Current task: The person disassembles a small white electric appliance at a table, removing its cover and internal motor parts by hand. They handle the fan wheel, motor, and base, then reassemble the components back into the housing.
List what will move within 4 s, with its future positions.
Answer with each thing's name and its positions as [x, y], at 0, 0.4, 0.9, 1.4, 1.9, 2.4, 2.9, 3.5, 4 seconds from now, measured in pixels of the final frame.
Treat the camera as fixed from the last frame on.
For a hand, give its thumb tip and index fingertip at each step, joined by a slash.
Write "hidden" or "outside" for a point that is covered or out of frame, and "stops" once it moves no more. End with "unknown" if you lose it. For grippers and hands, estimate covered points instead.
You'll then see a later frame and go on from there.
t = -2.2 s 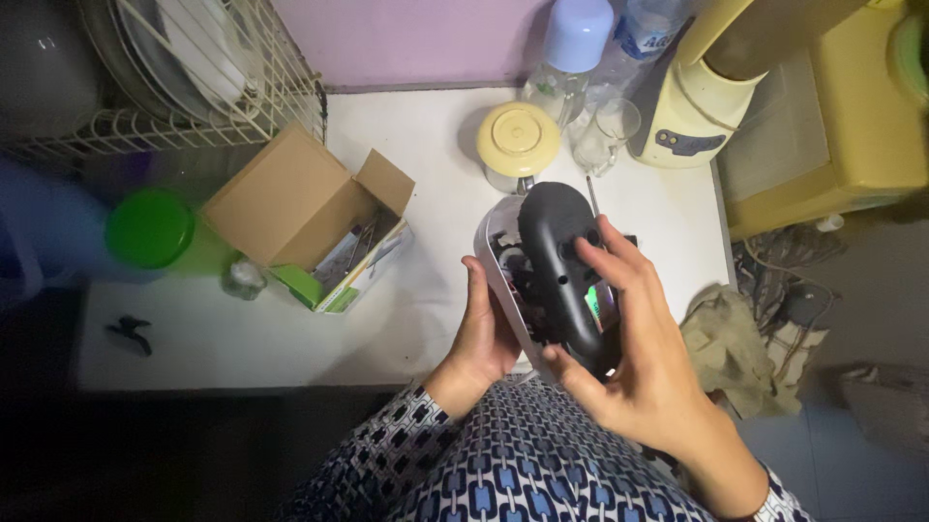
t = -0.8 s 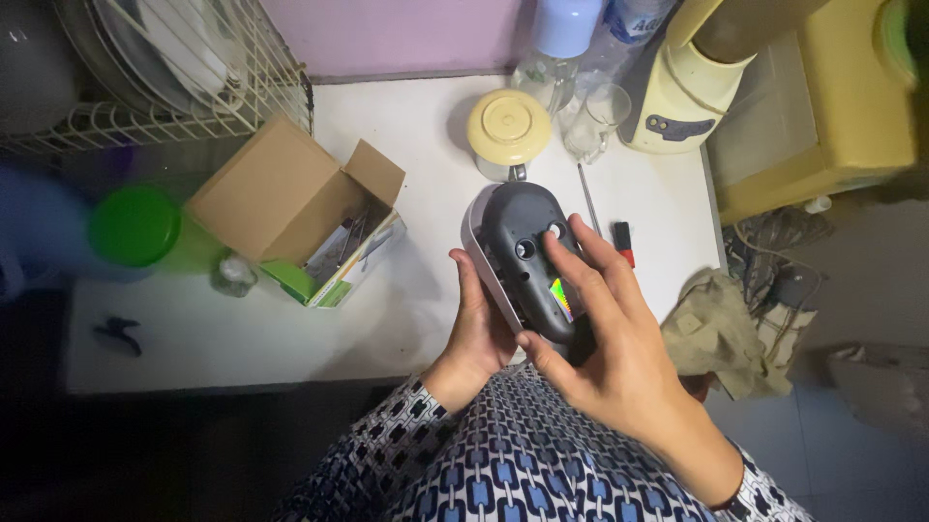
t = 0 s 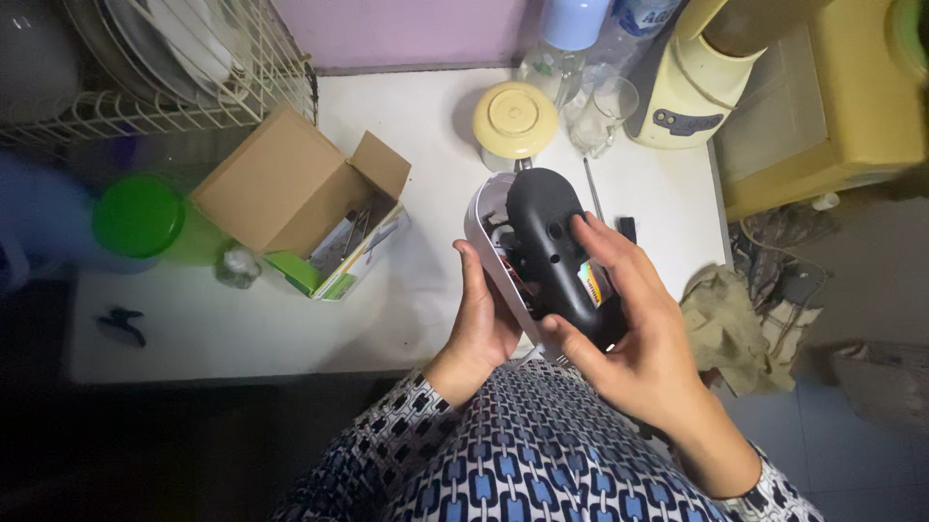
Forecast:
white hand mixer housing: [502, 268] [524, 274] [523, 278] [501, 271] [504, 271] [496, 272] [489, 263] [485, 260] [482, 254]
black mixer base cover: [562, 258] [596, 255] [584, 242] [555, 249] [560, 255] [556, 263] [548, 264] [542, 261] [543, 258]
motor assembly with white fan wheel: [515, 264] [530, 271] [537, 275] hidden hidden hidden hidden hidden hidden
right hand: [552, 326]/[584, 225] [605, 310]/[607, 213] [589, 324]/[605, 217] [550, 323]/[582, 220] [549, 335]/[582, 230] [544, 335]/[589, 234] [537, 339]/[583, 239] [534, 339]/[571, 234] [534, 338]/[574, 233]

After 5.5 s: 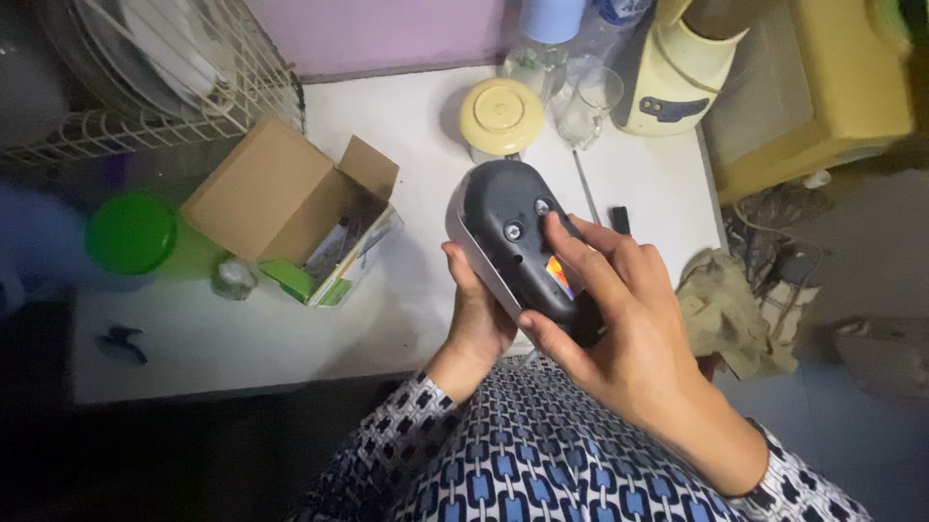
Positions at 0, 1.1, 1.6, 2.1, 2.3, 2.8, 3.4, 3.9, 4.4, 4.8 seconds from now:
white hand mixer housing: [473, 249] [487, 232] [487, 234] [486, 237] [485, 238] [494, 253] [492, 256] [491, 247] [488, 241] [488, 237]
black mixer base cover: [527, 249] [539, 211] [537, 215] [537, 217] [534, 220] [524, 233] [516, 233] [530, 223] stops
left hand: [438, 246]/[516, 215] [454, 217]/[510, 192] [438, 223]/[528, 200] [437, 221]/[529, 196] [442, 225]/[523, 194] [480, 233]/[504, 193] [485, 233]/[472, 189] [496, 231]/[465, 184] [508, 251]/[452, 178] [513, 253]/[447, 180]
right hand: [530, 321]/[558, 217] [534, 269]/[568, 184] [534, 278]/[566, 190] [536, 280]/[569, 188] [529, 286]/[566, 195] [530, 291]/[553, 202] [527, 295]/[545, 202] [540, 292]/[559, 201] stops

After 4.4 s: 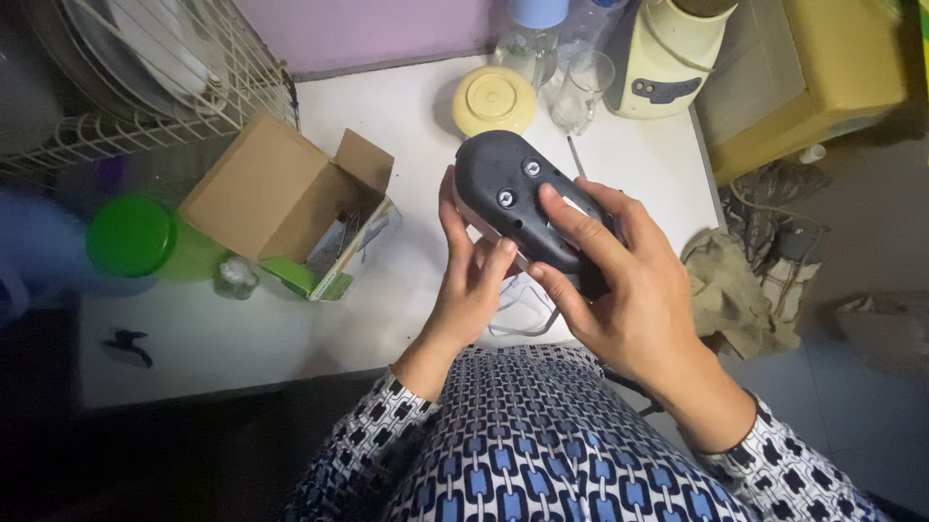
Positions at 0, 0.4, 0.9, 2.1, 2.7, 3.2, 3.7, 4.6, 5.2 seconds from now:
white hand mixer housing: [486, 229] [486, 225] [487, 224] [490, 242] [494, 240] [495, 245] [495, 244] [493, 233] [507, 233]
black mixer base cover: [528, 210] [528, 208] [530, 204] [523, 215] [524, 213] [525, 215] [522, 214] [533, 212] [561, 209]
left hand: [507, 239]/[448, 169] [512, 240]/[443, 171] [511, 237]/[446, 174] [481, 215]/[449, 168] [487, 217]/[460, 175] [494, 222]/[466, 174] [488, 236]/[468, 168] [464, 193]/[472, 175] [491, 234]/[495, 198]
right hand: [534, 275]/[549, 191] [535, 274]/[551, 185] [542, 269]/[555, 180] [536, 278]/[551, 190] [536, 276]/[551, 192] [537, 274]/[544, 193] [525, 279]/[536, 199] [542, 286]/[554, 195] [563, 255]/[582, 177]

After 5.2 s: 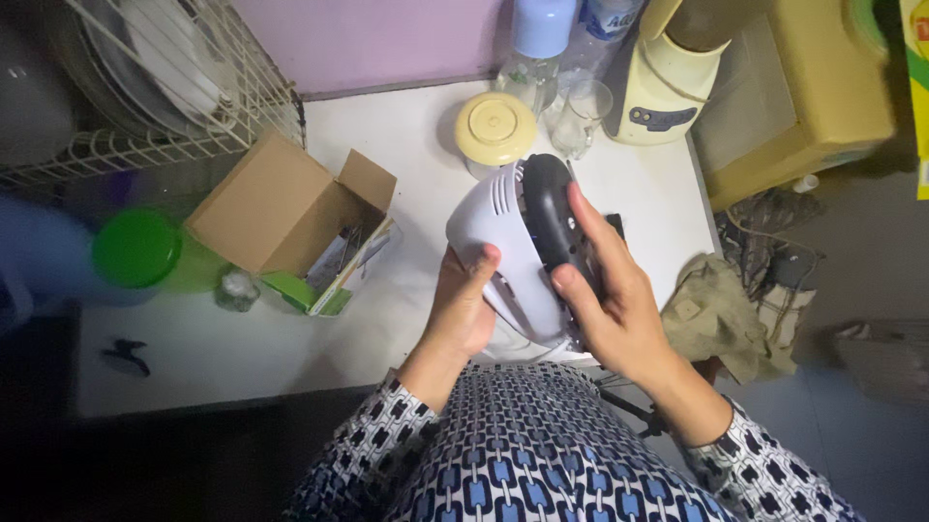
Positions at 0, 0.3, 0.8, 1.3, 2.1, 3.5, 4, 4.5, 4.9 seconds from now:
white hand mixer housing: [505, 254] [509, 255] [516, 255] [520, 250] [545, 256] [465, 250] [468, 267] [469, 272] [483, 277]
black mixer base cover: [557, 232] [567, 238] [578, 240] [580, 240] [594, 250] [464, 275] [466, 272] [467, 276] [531, 270]
left hand: [489, 254]/[494, 218] [502, 253]/[498, 215] [516, 263]/[495, 218] [499, 248]/[488, 208] [492, 239]/[498, 219] [434, 221]/[486, 208] [447, 242]/[469, 215] [445, 244]/[465, 221] [434, 240]/[494, 242]
right hand: [559, 277]/[578, 201] [565, 283]/[589, 205] [568, 280]/[595, 204] [582, 260]/[602, 185] [566, 272]/[590, 222] [464, 293]/[500, 245] [466, 283]/[506, 227] [465, 284]/[503, 227] [525, 259]/[580, 207]

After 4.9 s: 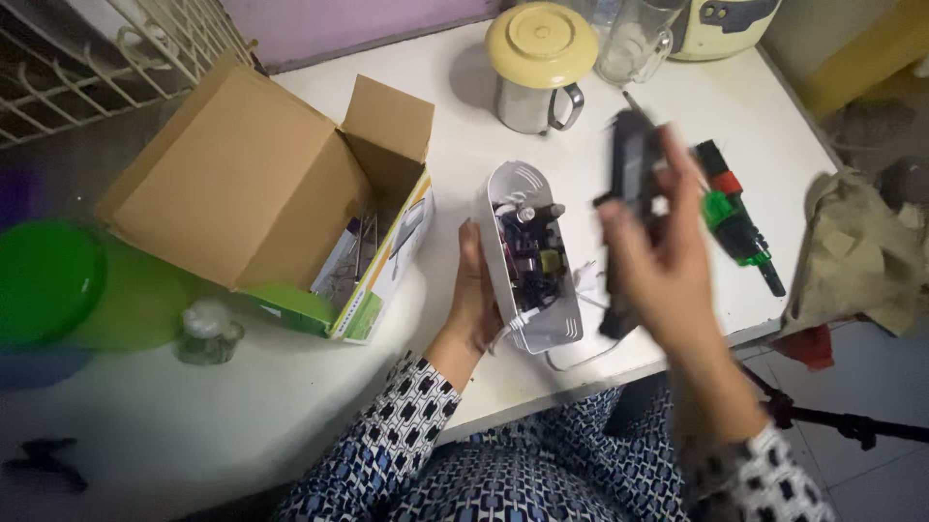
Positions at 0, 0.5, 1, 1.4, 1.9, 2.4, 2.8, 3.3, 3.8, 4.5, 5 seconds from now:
white hand mixer housing: [530, 261] [515, 277] [534, 304] [536, 310] [540, 315] [545, 313] [543, 303] [540, 295] [530, 297] stops
black mixer base cover: [629, 218] [575, 219] [589, 214] stops
motor assembly with white fan wheel: [531, 255] [513, 274] [540, 299] [542, 309] [548, 312] [554, 310] [561, 305] [575, 299] [588, 300] stops
left hand: [462, 221]/[533, 218] [455, 231]/[525, 226] [472, 250]/[521, 219] [488, 254]/[528, 222] [565, 306]/[561, 262] [522, 266]/[539, 226] [484, 248]/[535, 220] [482, 243]/[532, 216] [477, 252]/[504, 223] [475, 262]/[500, 223] [472, 264]/[498, 225]
right hand: [606, 212]/[664, 132] [558, 235]/[587, 174] [571, 292]/[581, 268] [569, 306]/[581, 280] [573, 308]/[593, 293] [578, 308]/[595, 287] [593, 301]/[613, 285] [616, 299]/[632, 280] [627, 294]/[640, 273] [636, 290]/[641, 263] [633, 286]/[641, 259]

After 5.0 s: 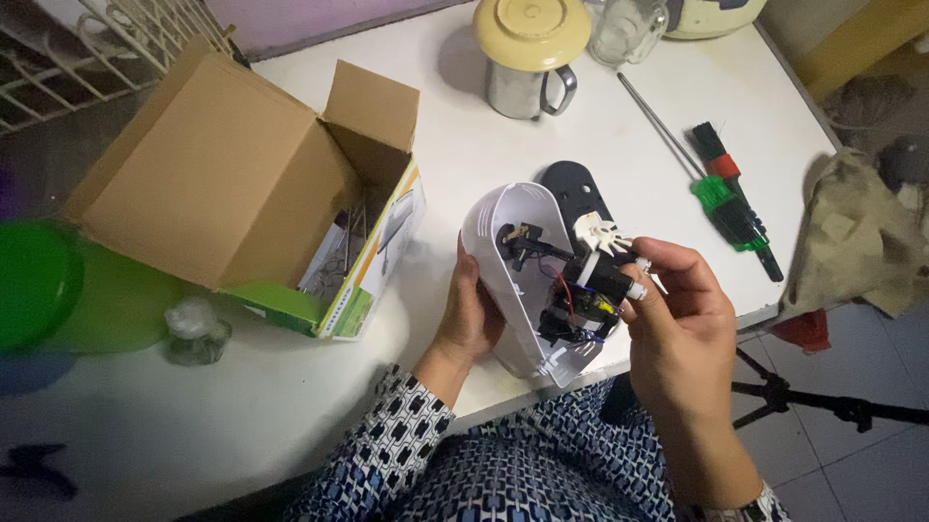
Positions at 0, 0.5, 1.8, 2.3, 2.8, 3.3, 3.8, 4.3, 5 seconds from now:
white hand mixer housing: [523, 287] [524, 291] [530, 293] [517, 291] [510, 294] [512, 297] [512, 297] [506, 311] [494, 384]
motor assembly with white fan wheel: [588, 286] [578, 287] [587, 290] [571, 287] [559, 283] [558, 277] [555, 279] [533, 287] [517, 346]
small black wired switch: [518, 241] [512, 243] [531, 264] [512, 256] [505, 256] [495, 228] [492, 240] [497, 249] [477, 312]
left hand: [466, 256]/[491, 215] [468, 259]/[493, 219] [479, 262]/[489, 233] [484, 269]/[474, 209] [499, 275]/[500, 246] [498, 240]/[489, 217] [498, 236]/[514, 218] [507, 234]/[521, 226] [473, 282]/[494, 277]
right hand: [630, 275]/[637, 247] [613, 275]/[622, 247] [623, 273]/[621, 237] [598, 264]/[592, 230] [590, 261]/[583, 232] [586, 259]/[587, 225] [581, 260]/[578, 231] [557, 276]/[548, 255] [538, 335]/[518, 302]

